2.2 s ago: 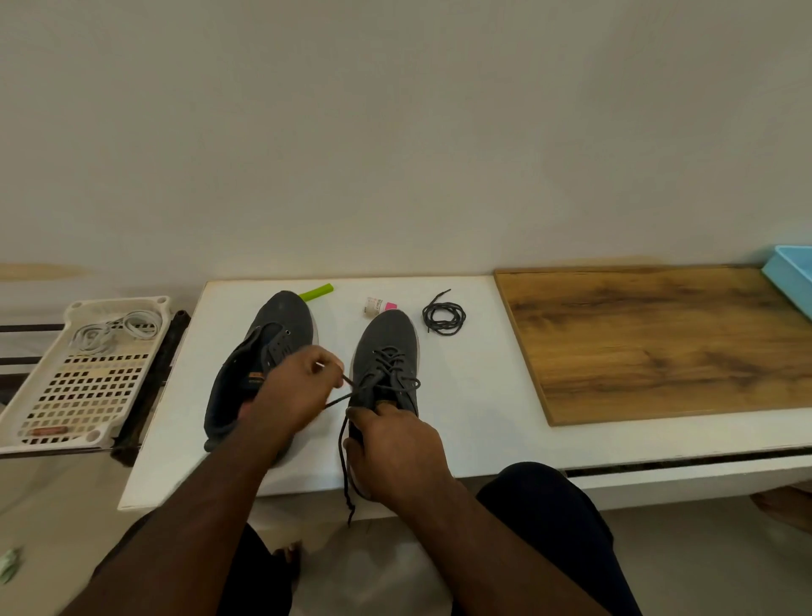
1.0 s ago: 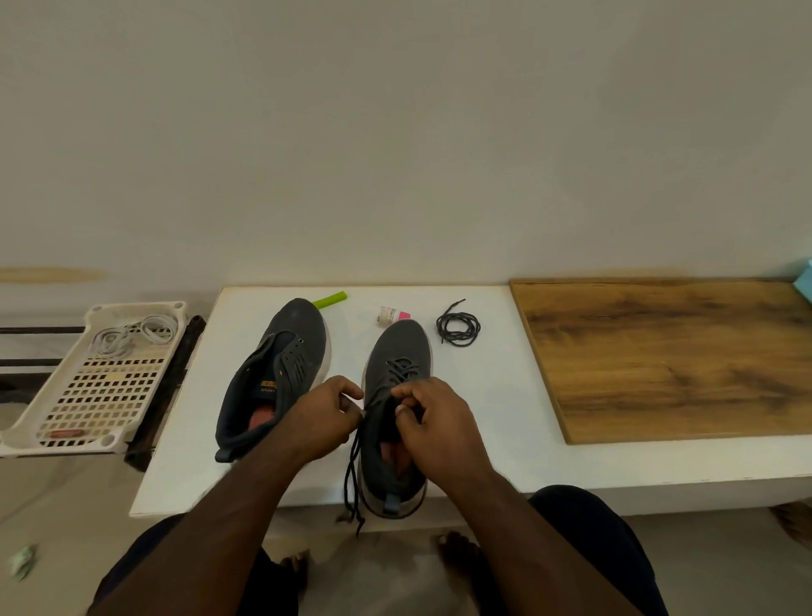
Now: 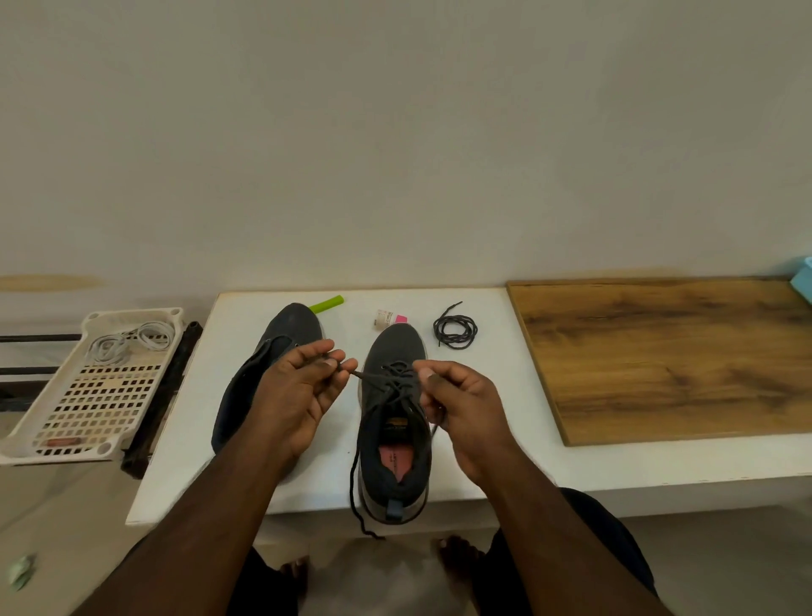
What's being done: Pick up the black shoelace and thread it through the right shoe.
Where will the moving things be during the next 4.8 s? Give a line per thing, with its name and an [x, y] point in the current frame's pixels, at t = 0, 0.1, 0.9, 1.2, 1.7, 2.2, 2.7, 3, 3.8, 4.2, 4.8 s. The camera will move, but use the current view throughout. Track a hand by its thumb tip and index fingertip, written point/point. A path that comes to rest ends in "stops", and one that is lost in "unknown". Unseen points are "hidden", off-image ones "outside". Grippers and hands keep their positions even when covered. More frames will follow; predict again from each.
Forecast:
black shoelace: [392, 380] [391, 377] [398, 379] [398, 379] [396, 385] [400, 386] [399, 385] [400, 384] [407, 394] [410, 395] [399, 385]
left hand: [331, 364]/[335, 348] [327, 373]/[329, 357] [383, 376]/[397, 350] [392, 388]/[410, 384] [384, 396]/[391, 402] [400, 403]/[401, 407] [404, 406]/[406, 412] [403, 408]/[403, 409] [399, 416]/[369, 385] [399, 416]/[363, 376] [393, 411]/[374, 406]
right hand: [424, 378]/[414, 363] [433, 377]/[420, 359] [411, 390]/[415, 380] [407, 390]/[412, 376] [398, 418]/[415, 410] [412, 413]/[416, 411] [418, 405]/[414, 406] [422, 402]/[414, 406] [460, 371]/[451, 364] [495, 345]/[495, 372] [406, 397]/[430, 412]

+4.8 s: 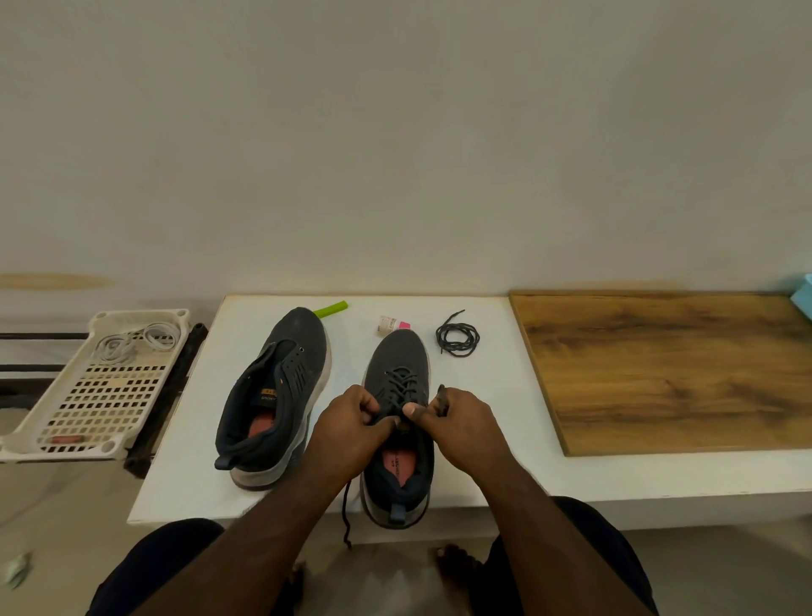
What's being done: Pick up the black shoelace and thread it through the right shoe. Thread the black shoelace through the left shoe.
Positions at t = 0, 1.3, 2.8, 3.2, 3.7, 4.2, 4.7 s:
dark grey sneaker: [398, 429] [399, 434] [247, 462] [243, 407] stops
dark grey sneaker: [274, 395] [274, 395] [208, 337] [276, 365] [388, 444] [388, 436] [388, 434]
black shoelace: [402, 390] [417, 401] [253, 374] stops
black shoelace: [457, 337] [457, 337] [457, 337] [457, 337] [457, 337] [457, 337] [441, 372]
left hand: [395, 416]/[377, 411] [413, 390]/[442, 368] [182, 382]/[175, 357] [260, 394]/[255, 381] [381, 487]/[363, 459] [391, 436]/[364, 412] [391, 428]/[363, 410]
right hand: [409, 403]/[433, 418] [407, 391]/[416, 366] [248, 405]/[266, 382] [348, 374]/[346, 368] [401, 457]/[409, 419] [453, 371]/[462, 352] [446, 384]/[442, 378]

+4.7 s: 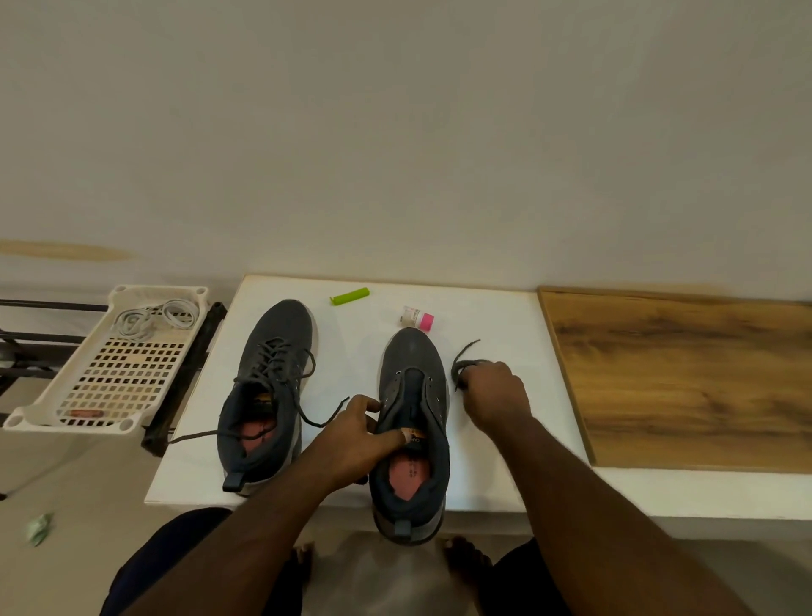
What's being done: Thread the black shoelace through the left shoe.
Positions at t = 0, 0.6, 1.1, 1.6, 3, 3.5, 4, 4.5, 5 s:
black shoelace: [464, 368] [416, 396] [455, 420] [455, 416] [384, 400] [378, 400] [392, 386] [411, 377] [429, 347]
left hand: [415, 428]/[385, 405] [394, 392]/[406, 383] [346, 375]/[350, 354] [359, 366]/[370, 369] [328, 365]/[334, 347] [357, 378]/[365, 361] [318, 355]/[331, 349] [345, 361]/[333, 346] [408, 419]/[402, 385]
right hand: [469, 381]/[464, 375] [433, 394]/[424, 385] [518, 361]/[502, 362] [477, 380]/[466, 374] [427, 375]/[403, 403] [401, 385]/[401, 381] [456, 386]/[447, 377] [475, 329]/[456, 347] [470, 295]/[408, 339]

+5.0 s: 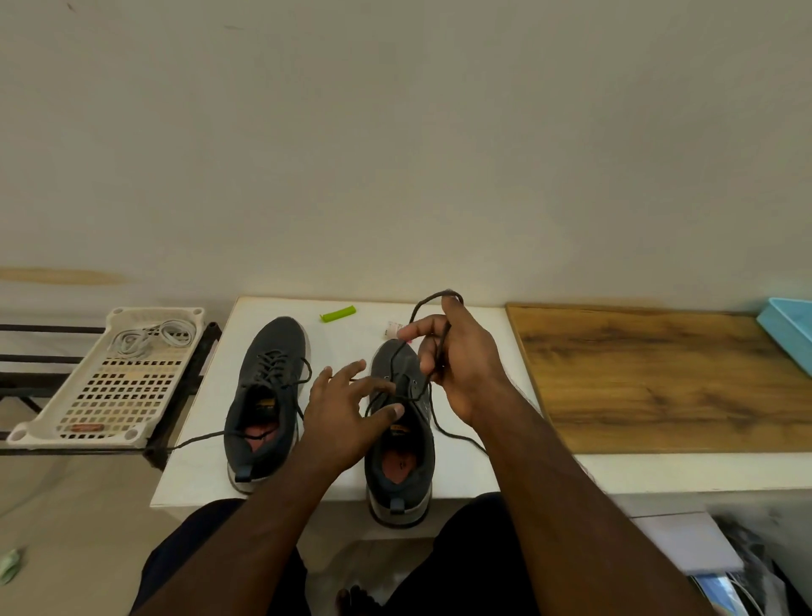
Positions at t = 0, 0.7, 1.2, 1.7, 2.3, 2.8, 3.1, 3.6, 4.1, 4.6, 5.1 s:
black shoelace: [417, 343] [424, 345] [414, 384] [435, 328] [405, 368] [417, 385] [441, 393] [479, 376] stops
left hand: [400, 407]/[393, 383] [396, 414]/[385, 408] [339, 356]/[358, 351] [351, 360]/[359, 367] [373, 362]/[378, 366] [385, 375]/[386, 366] [369, 378]/[377, 373] [385, 372]/[381, 378] [384, 369]/[380, 375] [398, 387]/[404, 382] [399, 387]/[404, 384]
right hand: [448, 300]/[400, 337] [468, 275]/[439, 268] [436, 375]/[459, 350] [515, 297]/[503, 289] [422, 350]/[411, 351] [415, 369]/[412, 312] [450, 342]/[439, 339] [401, 378]/[390, 349] [410, 379]/[400, 377] [424, 385]/[415, 380] [423, 385]/[413, 381]

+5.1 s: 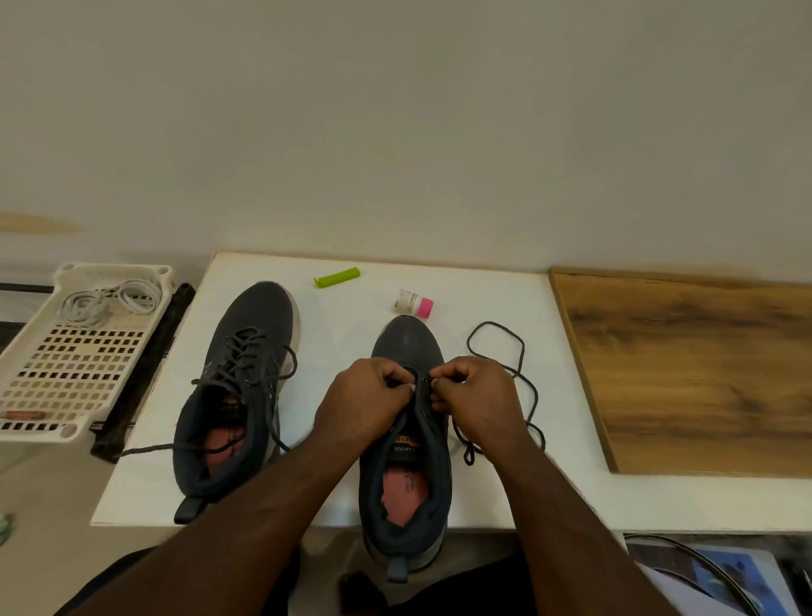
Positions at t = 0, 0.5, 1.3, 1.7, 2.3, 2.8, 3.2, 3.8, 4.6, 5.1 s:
left hand: [408, 383]/[415, 378] [412, 377]/[418, 367] [411, 371]/[405, 372] [409, 376]/[401, 368] [412, 383]/[405, 385] [402, 351]/[403, 358] [405, 383]/[391, 357] [382, 374]/[375, 388] [377, 375]/[379, 381] [375, 375]/[380, 381]
right hand: [440, 382]/[427, 378] [439, 384]/[436, 368] [435, 386]/[434, 375] [433, 384]/[432, 374] [432, 385]/[431, 374] [417, 368]/[413, 358] [414, 346]/[408, 337] [403, 382]/[402, 393] [401, 379]/[406, 395] [396, 379]/[400, 393]

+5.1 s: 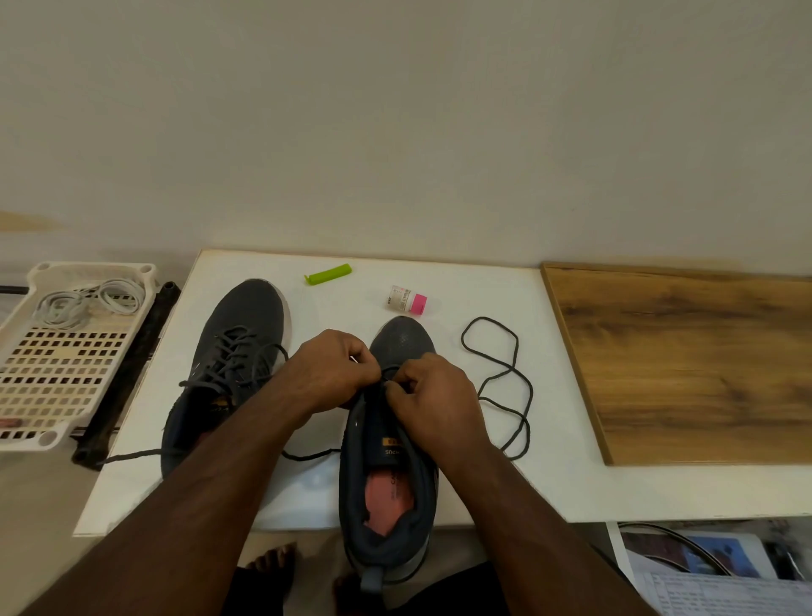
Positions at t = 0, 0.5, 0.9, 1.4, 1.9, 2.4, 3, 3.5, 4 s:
left hand: [370, 373]/[375, 378] [372, 373]/[377, 379] [376, 367]/[378, 369] [351, 313]/[355, 310] [375, 332]/[358, 299] [376, 355]/[363, 363] [368, 319]/[355, 345] [362, 303]/[365, 332] [376, 309]/[376, 321]
right hand: [392, 377]/[395, 391] [391, 378]/[389, 382] [395, 376]/[389, 378] [388, 390]/[407, 380] [362, 423]/[375, 380] [367, 420]/[372, 386] stops

